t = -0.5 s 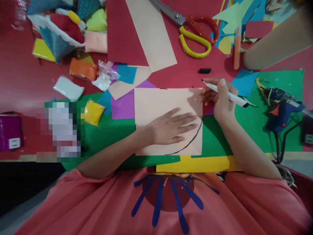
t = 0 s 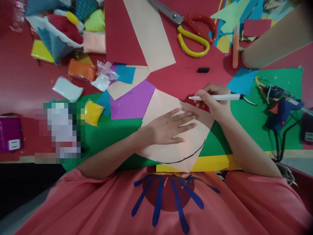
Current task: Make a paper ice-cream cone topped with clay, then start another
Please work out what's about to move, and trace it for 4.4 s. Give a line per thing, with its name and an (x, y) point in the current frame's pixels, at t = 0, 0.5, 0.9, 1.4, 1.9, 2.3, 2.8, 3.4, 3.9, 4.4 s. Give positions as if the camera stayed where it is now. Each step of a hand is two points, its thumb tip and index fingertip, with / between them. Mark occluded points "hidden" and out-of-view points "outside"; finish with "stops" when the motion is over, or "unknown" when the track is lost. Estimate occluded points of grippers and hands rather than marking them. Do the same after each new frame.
peach paper with black curved outline: (175, 129) (175, 129) (175, 129) (173, 127) (173, 127) (173, 127) (172, 125) (172, 124) (171, 122) (170, 120)
white marker with black end: (217, 97) (209, 99) (209, 99) (214, 96) (208, 97) (217, 96) (226, 91) (218, 94) (216, 94) (222, 91)
left hand: (184, 139)/(196, 123) (184, 139)/(196, 125) (185, 139)/(196, 125) (183, 133)/(190, 119) (183, 133)/(191, 119) (182, 133)/(192, 119) (182, 127)/(189, 112) (182, 125)/(188, 109) (181, 122)/(187, 107) (180, 119)/(186, 103)
right hand: (197, 89)/(199, 98) (190, 95)/(197, 103) (190, 96)/(196, 103) (194, 90)/(198, 99) (189, 95)/(194, 101) (196, 92)/(200, 101) (202, 85)/(204, 96) (196, 91)/(202, 100) (195, 89)/(200, 98) (201, 83)/(204, 94)

